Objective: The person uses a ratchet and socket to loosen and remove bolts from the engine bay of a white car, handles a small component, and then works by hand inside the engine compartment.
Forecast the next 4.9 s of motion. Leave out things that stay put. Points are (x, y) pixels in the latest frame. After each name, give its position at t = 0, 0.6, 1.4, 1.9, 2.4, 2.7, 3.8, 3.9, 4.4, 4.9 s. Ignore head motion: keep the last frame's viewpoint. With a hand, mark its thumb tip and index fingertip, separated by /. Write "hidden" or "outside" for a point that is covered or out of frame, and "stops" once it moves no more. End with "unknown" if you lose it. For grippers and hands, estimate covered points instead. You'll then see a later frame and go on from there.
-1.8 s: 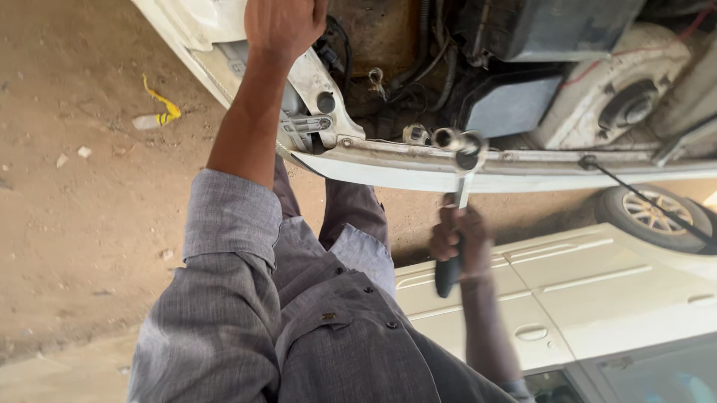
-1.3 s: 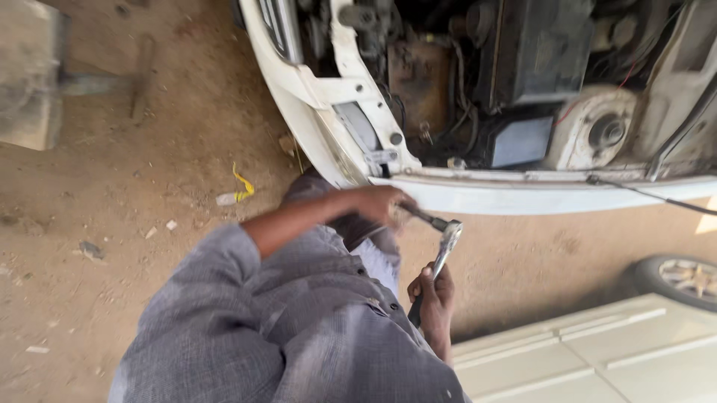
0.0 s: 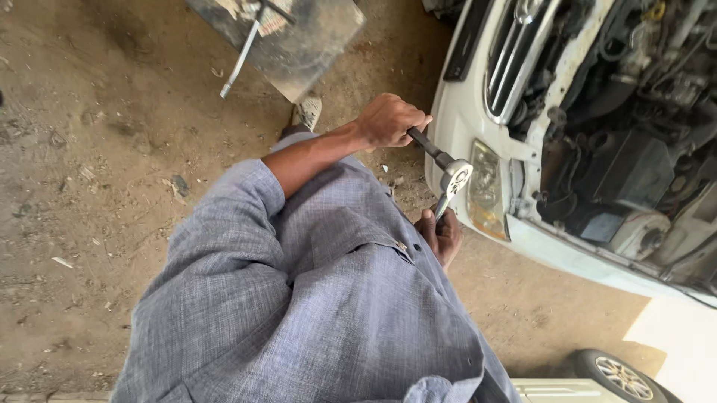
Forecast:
ratchet wrench with black grip and extension bar: (445, 201) (510, 214) (460, 231) (454, 231) (442, 223) (434, 198) (502, 213) (503, 214) (515, 215) (514, 210)
shiny chrome socket: hidden hidden hidden hidden hidden (328, 62) (490, 108) (491, 107) (490, 112) (521, 173)
left hand: (424, 124)/(409, 129) (255, 35)/(253, 30) (262, 34)/(255, 34) unknown
right hand: (431, 208)/(429, 218) (499, 211)/(493, 219) (448, 236)/(448, 247) (444, 238)/(442, 247) (432, 229)/(432, 237) (424, 204)/(425, 210) (485, 216)/(475, 218) (487, 214)/(477, 216) (503, 212)/(492, 207) (563, 230)/(535, 204)

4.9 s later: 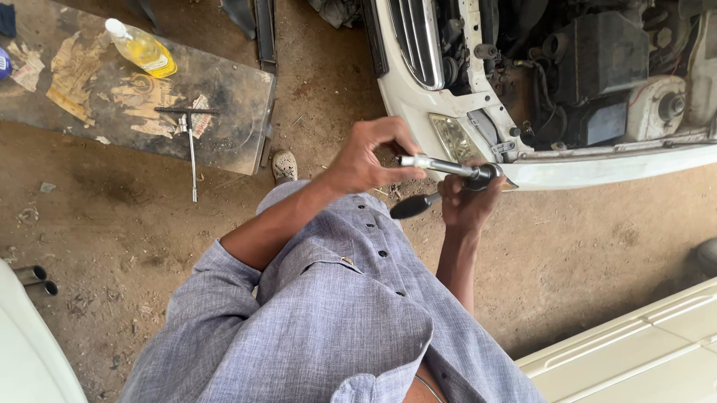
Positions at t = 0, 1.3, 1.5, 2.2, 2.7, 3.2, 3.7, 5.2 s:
ratchet wrench with black grip and extension bar: (453, 186) (444, 187) (453, 198) (454, 213) (457, 211) (426, 246) (430, 275) (672, 210)
shiny chrome socket: (412, 161) (408, 159) (397, 160) (392, 167) (403, 157) hidden hidden hidden
left hand: (421, 175)/(413, 158) (404, 130)/(439, 59) (390, 141)/(442, 68) (376, 150)/(443, 89) (415, 118)/(435, 118) (383, 211)/(376, 201) (409, 265)/(404, 254) (634, 195)/(631, 185)
right hand: (504, 183)/(469, 171) (471, 176)/(461, 181) (474, 189)/(468, 194) (467, 206)/(465, 211) (477, 204)/(469, 208) (423, 233)/(426, 240) (422, 261)/(423, 268) (690, 241)/(700, 228)

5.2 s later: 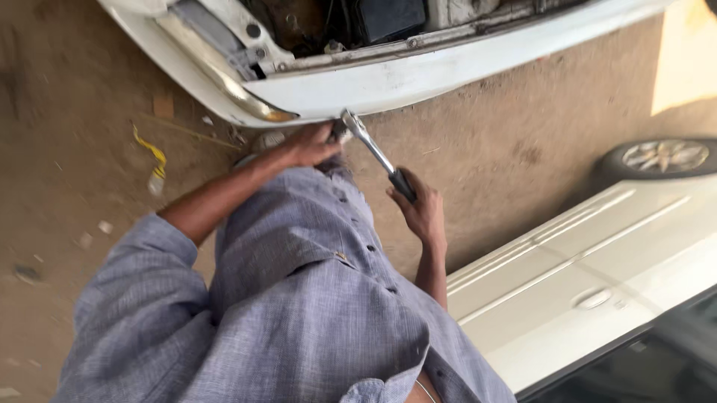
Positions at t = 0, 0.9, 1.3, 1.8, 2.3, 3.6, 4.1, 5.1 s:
ratchet wrench with black grip and extension bar: (379, 154) (395, 14) outside outside outside outside outside outside
shiny chrome socket: hidden hidden hidden hidden hidden outside (410, 2) (425, 18)
left hand: (344, 146)/(346, 134) outside outside outside outside outside outside outside/(411, 1)
right hand: (389, 191)/(402, 171) (407, 83)/(394, 62) (463, 41)/(444, 9) outside outside outside outside outside

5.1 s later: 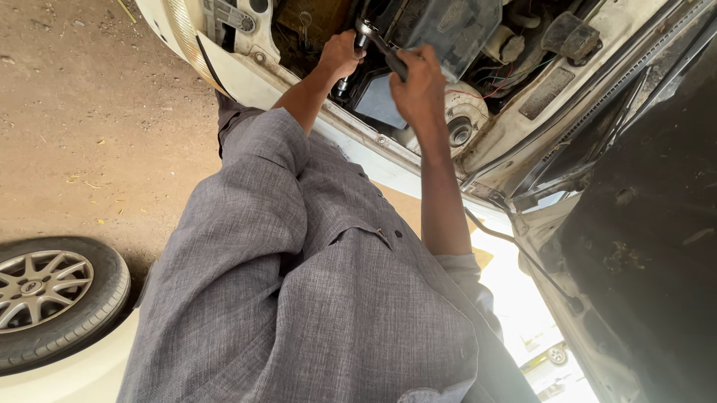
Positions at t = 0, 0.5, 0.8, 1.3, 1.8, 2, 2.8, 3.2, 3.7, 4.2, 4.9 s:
ratchet wrench with black grip and extension bar: (387, 50) (364, 49) (313, 44) (389, 56) (363, 52) (363, 51) (360, 47) (387, 67) (365, 44) (388, 68) (367, 54)
shiny chrome socket: (341, 87) (337, 95) (334, 100) (338, 94) hidden hidden hidden (340, 95) (338, 97) stops
left hand: (364, 52)/(358, 48) (361, 61)/(355, 53) (359, 62)/(352, 54) (360, 60)/(349, 52) (354, 59)/(345, 49) (357, 66)/(351, 58) (344, 86)/(342, 67) (359, 68)/(350, 54) (358, 73)/(352, 56) (354, 75)/(344, 65) (335, 97)/(339, 81)
right hand: (393, 78)/(398, 54) (300, 42)/(307, 16) (310, 53)/(316, 31) (411, 86)/(410, 68) (304, 60)/(304, 32) (357, 84)/(355, 66) (299, 48)/(298, 26) (404, 105)/(408, 92) (339, 70)/(339, 52) (408, 91)/(416, 87) (332, 66)/(336, 56)

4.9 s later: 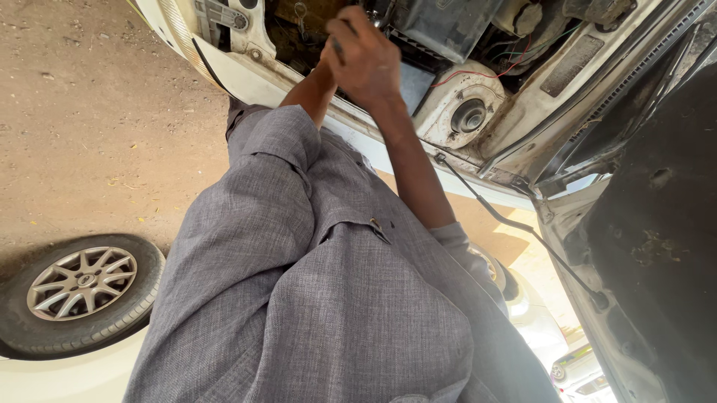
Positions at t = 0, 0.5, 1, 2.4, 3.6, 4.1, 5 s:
ratchet wrench with black grip and extension bar: (373, 19) (396, 39) (374, 36) (372, 32) outside (388, 27) (390, 29)
shiny chrome socket: (343, 76) (342, 77) (346, 80) (325, 63) hidden (319, 56) (322, 51)
left hand: (343, 70)/(346, 52) (360, 50)/(352, 37) (355, 60)/(353, 49) (343, 34)/(337, 27) (338, 30)/(332, 19) (331, 33)/(327, 22) (335, 29)/(333, 17)
right hand: (331, 37)/(334, 26) (411, 66)/(412, 60) (372, 62)/(374, 49) (376, 47)/(385, 39) (321, 15)/outside (425, 61)/(435, 48) (416, 58)/(427, 54)

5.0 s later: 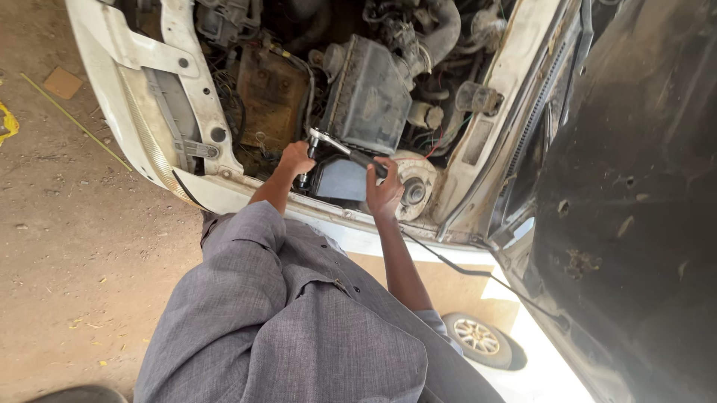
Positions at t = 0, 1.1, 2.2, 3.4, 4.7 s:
ratchet wrench with black grip and extension bar: (347, 151) (342, 152) (325, 156) (302, 158) (332, 164)
shiny chrome socket: (303, 181) (303, 184) (307, 186) hidden (308, 195)
left hand: (311, 162)/(307, 155) (316, 161)/(306, 158) (315, 167)/(311, 160) (316, 173)/(312, 168) (315, 179)/(313, 173)
right hand: (368, 166)/(375, 161) (357, 174)/(362, 168) (321, 176)/(329, 166) (259, 176)/(254, 161) (345, 189)/(342, 180)

